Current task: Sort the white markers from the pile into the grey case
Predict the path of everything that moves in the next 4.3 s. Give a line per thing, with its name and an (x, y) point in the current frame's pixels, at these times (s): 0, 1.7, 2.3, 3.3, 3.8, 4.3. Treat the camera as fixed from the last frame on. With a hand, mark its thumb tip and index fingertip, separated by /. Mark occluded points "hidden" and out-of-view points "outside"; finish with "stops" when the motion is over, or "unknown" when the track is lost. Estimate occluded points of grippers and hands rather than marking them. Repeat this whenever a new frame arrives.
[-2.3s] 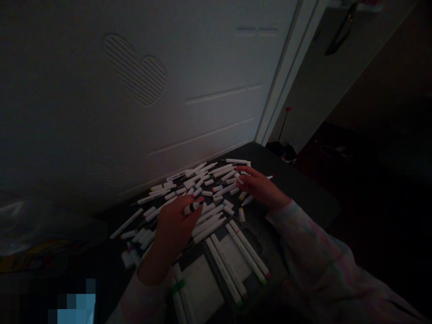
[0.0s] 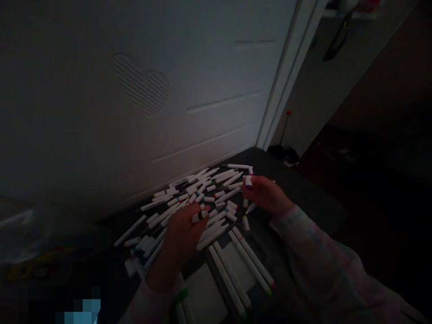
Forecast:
uncapped white marker with black band: (198, 217) (185, 246) (197, 254) stops
white cap with green end: hidden hidden hidden (246, 168) (246, 178) (244, 178)
left hand: (204, 210)/(196, 226) (194, 233)/(193, 248) (204, 237)/(198, 255) stops
right hand: (250, 179)/(249, 186) (255, 171)/(252, 172) (242, 176)/(243, 181) (252, 168)/(250, 166) (245, 181)/(242, 175) (243, 181)/(237, 174)

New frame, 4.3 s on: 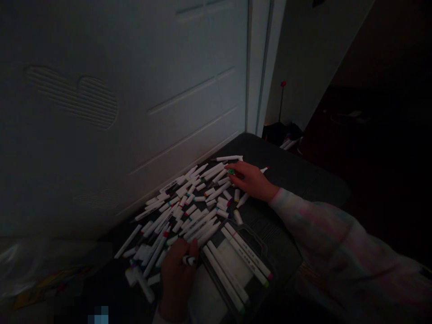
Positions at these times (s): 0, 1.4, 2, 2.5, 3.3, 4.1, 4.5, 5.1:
right hand: (229, 176)/(223, 170) (235, 187)/(235, 189) (255, 195)/(253, 196) (241, 201)/(238, 202) (230, 202)/(226, 203) (228, 205)/(227, 201) (224, 208)/(229, 204) (226, 186)/(221, 178)

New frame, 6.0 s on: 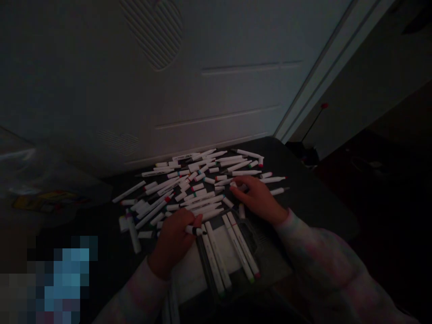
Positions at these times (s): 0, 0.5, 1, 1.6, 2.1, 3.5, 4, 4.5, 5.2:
uncapped white marker with black band: (193, 230) (193, 230) (193, 230) (193, 230) (193, 231) (192, 230) (158, 219) (97, 238) (95, 217)
white cap with red end: hidden hidden hidden (244, 183) (255, 175) (242, 184) hidden hidden hidden
left hand: (200, 217)/(192, 232) (200, 217)/(192, 232) (200, 217)/(192, 232) (199, 217)/(192, 232) (199, 217)/(192, 233) (200, 217)/(192, 233) (160, 215)/(165, 227) (109, 232)/(114, 249) (111, 209)/(121, 218)
right hand: (233, 188)/(231, 184) (240, 182)/(239, 182) (237, 188)/(242, 189) (244, 178)/(245, 182) (259, 171)/(260, 179) (242, 185)/(248, 189) (246, 181)/(249, 183) stops

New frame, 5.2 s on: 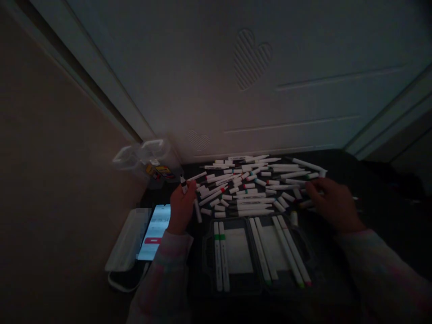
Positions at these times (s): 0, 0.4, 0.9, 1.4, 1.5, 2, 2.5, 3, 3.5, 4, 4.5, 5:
uncapped white marker with black band: (184, 185) (202, 199) (208, 204) (206, 197) (194, 194) (189, 199) (197, 195) (211, 202) (219, 204) (218, 203) (216, 203) (214, 204)
left hand: (193, 183)/(196, 191) (210, 200)/(209, 199) (212, 206)/(215, 200) (213, 198)/(214, 189) (209, 193)/(210, 182) (196, 188)/(197, 185) (206, 193)/(204, 185) (213, 203)/(215, 196) (219, 204)/(223, 199) (218, 204)/(220, 198) stops
right hand: (305, 185)/(306, 188) (306, 185)/(307, 187) (308, 185)/(309, 187) (309, 185)/(310, 187) (309, 185)/(310, 187) (309, 185)/(310, 188) (308, 185)/(309, 187) (309, 181)/(308, 186) (311, 181)/(310, 186) (289, 194)/(289, 195) (281, 200)/(287, 201) (307, 183)/(305, 187)

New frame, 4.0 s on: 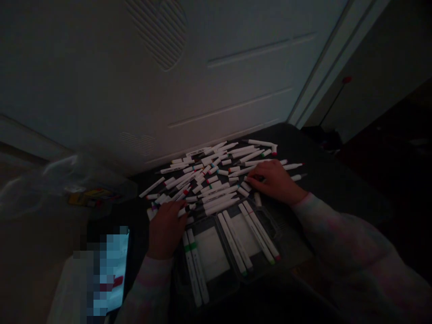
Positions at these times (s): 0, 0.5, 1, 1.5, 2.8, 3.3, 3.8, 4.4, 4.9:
uncapped white marker with black band: (184, 211) (180, 212) (178, 214) (177, 214) (177, 215) (150, 213) (120, 224) (128, 220) (149, 190)
white cap with dark blue end: hidden hidden (259, 167) (281, 153) (277, 168) (275, 170) (275, 170) hidden hidden
left hand: (184, 212)/(185, 204) (181, 211)/(183, 204) (180, 210)/(181, 204) (178, 210)/(180, 203) (182, 211)/(183, 204) (162, 203)/(162, 203) (127, 207)/(131, 219) (127, 198)/(141, 216) (124, 166)/(174, 140)
right hand: (249, 179)/(250, 179) (244, 187)/(250, 186) (260, 165)/(260, 169) (285, 151)/(282, 158) (283, 170)/(275, 167) (281, 177)/(274, 173) (277, 170)/(275, 169) (277, 153)/(274, 150) (176, 217)/(177, 213)

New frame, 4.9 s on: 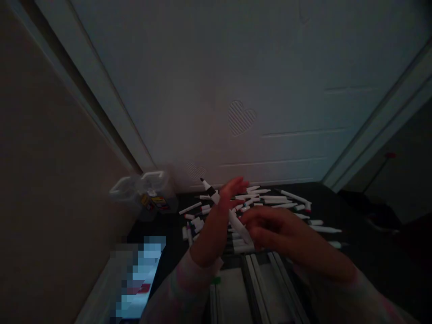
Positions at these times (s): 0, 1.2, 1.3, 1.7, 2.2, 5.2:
uncapped white marker with black band: (226, 210) (236, 197) (246, 191) (312, 167) (274, 182) (183, 153)
left hand: (222, 192)/(241, 181) (229, 184)/(244, 185) (229, 183)/(239, 182) (228, 185)/(228, 186) (241, 189)/(238, 185) (196, 169)/(200, 168)
right hand: (247, 232)/(238, 232) (237, 211)/(232, 209) (246, 203)/(241, 201) (298, 178)/(298, 173) (267, 180)/(261, 188) (247, 218)/(242, 218)

